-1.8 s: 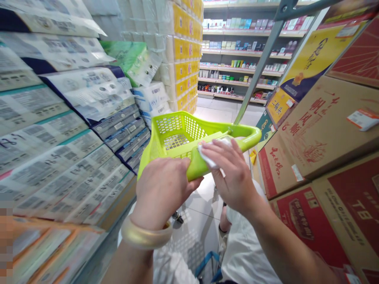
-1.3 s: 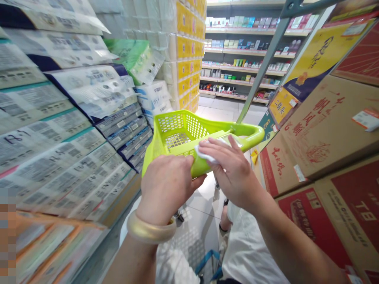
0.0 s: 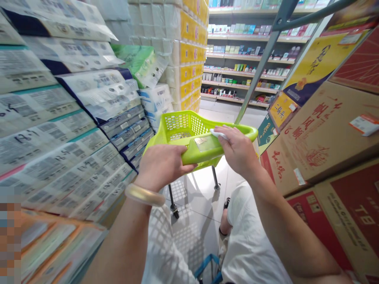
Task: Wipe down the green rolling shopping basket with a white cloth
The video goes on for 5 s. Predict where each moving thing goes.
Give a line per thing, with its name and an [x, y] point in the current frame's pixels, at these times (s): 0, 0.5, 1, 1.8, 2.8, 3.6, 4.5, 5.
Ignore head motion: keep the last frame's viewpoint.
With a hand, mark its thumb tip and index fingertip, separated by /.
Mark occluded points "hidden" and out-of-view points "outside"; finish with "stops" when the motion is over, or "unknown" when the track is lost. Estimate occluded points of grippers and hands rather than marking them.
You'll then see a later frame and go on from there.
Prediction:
green rolling shopping basket: [189, 140] [190, 142] [193, 140] [194, 139] [192, 138] [194, 128] [174, 137] [170, 143]
white cloth: [219, 135] [219, 130] [212, 125] [228, 125] [212, 134] [205, 135] [196, 143] [210, 147]
left hand: [195, 165]/[182, 160] [193, 153]/[181, 147] [193, 145]/[181, 139] [190, 142]/[175, 139] [201, 126]/[199, 118] [195, 133]/[194, 126] [193, 142]/[191, 136] [177, 143]/[179, 136]
right hand: [214, 138]/[205, 134] [218, 134]/[210, 128] [212, 128]/[204, 124] [229, 129]/[220, 124] [220, 137]/[211, 133] [211, 140]/[201, 134] [201, 149]/[187, 139] [214, 152]/[204, 144]

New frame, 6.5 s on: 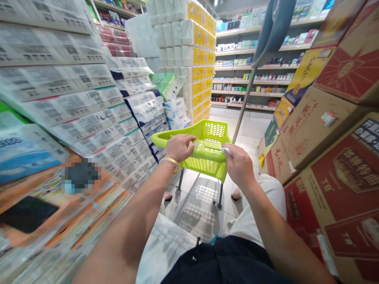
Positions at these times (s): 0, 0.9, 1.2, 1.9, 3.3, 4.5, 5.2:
white cloth: [226, 150] [229, 151] [238, 149] [211, 151] [221, 155] [220, 155] [213, 155]
left hand: [192, 142]/[196, 140] [194, 143]/[198, 141] [195, 143]/[199, 141] [196, 142]/[199, 140] [212, 151]/[209, 148] [205, 167]/[194, 168] [197, 167]/[185, 169]
right hand: [222, 151]/[216, 149] [231, 154]/[225, 149] [236, 152]/[229, 148] [215, 154]/[207, 151] [222, 155]/[215, 152] [221, 156]/[216, 151] [218, 157]/[210, 153]

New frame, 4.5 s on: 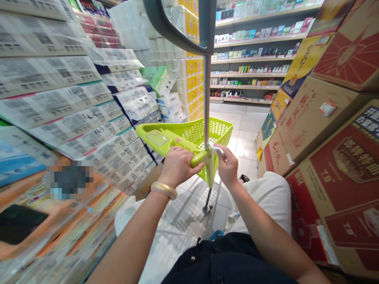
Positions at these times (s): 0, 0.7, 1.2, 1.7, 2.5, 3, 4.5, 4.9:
green rolling shopping basket: [195, 145] [199, 146] [203, 146] [202, 148] [203, 149] [201, 149] stops
white cloth: [218, 151] [211, 152] [193, 149] [192, 157] [191, 157] [191, 157] [184, 159] [184, 159]
left hand: [203, 164]/[191, 167] [194, 165]/[182, 168] [194, 153]/[187, 151] [187, 158]/[181, 156] [186, 158]/[179, 156] [186, 158]/[179, 155] [175, 153]/[172, 158] [175, 154]/[172, 158]
right hand: [219, 152]/[213, 148] [215, 154]/[207, 150] [194, 155]/[186, 150] [192, 169]/[199, 146] [192, 171]/[191, 174] [201, 161]/[200, 151] [192, 164]/[182, 157] [192, 165]/[182, 158]

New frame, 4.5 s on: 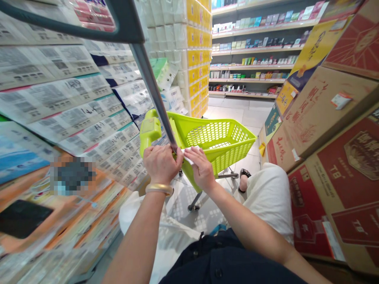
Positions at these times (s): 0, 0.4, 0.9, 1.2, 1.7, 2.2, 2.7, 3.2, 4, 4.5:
white cloth: [188, 155] [188, 155] [195, 156] [193, 160] [198, 161] [199, 160] [202, 159] [188, 153] [200, 152] [198, 153]
left hand: [179, 148]/[175, 153] [179, 149]/[175, 153] [179, 149]/[176, 153] [179, 150]/[176, 153] [180, 150]/[176, 153] [179, 150]/[175, 153] [179, 150]/[174, 154] [178, 151]/[174, 154] [173, 151]/[169, 155] [195, 165]/[195, 148]
right hand: [196, 159]/[185, 153] [196, 160]/[186, 154] [201, 165]/[191, 157] [202, 167]/[192, 159] [205, 163]/[195, 158] [204, 162]/[195, 159] [207, 162]/[198, 159] [193, 159]/[183, 152] [206, 157]/[197, 150] [203, 158]/[194, 151]

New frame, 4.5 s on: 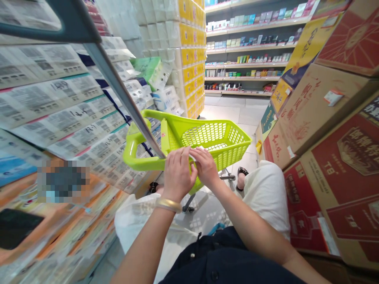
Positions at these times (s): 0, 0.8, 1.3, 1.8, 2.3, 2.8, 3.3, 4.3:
white cloth: [193, 154] [194, 154] [193, 155] [198, 154] [203, 154] [205, 155] [207, 156] [209, 156]
left hand: [190, 166]/[189, 149] [188, 162]/[188, 157] [186, 163]/[185, 157] [185, 164]/[184, 158] [182, 163]/[181, 158] [181, 164]/[180, 160] [181, 164]/[179, 161] [178, 165]/[178, 161]
right hand: [198, 159]/[189, 152] [200, 160]/[191, 152] [198, 162]/[188, 154] [202, 160]/[193, 153] [206, 159]/[197, 152] [208, 161]/[199, 153] [209, 162]/[200, 154] [211, 161]/[202, 155]

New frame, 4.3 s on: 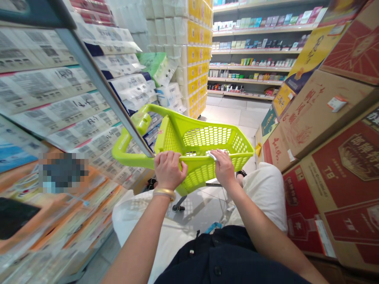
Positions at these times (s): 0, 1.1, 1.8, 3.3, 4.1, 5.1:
white cloth: [212, 155] [218, 156] [208, 158] [209, 157] [220, 156] [219, 156]
left hand: [181, 162]/[181, 158] [177, 162]/[177, 157] [198, 170]/[200, 156] stops
right hand: [214, 160]/[204, 153] [219, 161]/[211, 153] [215, 163]/[206, 155] [214, 162]/[205, 155] [222, 161]/[215, 153] [221, 162]/[214, 153]

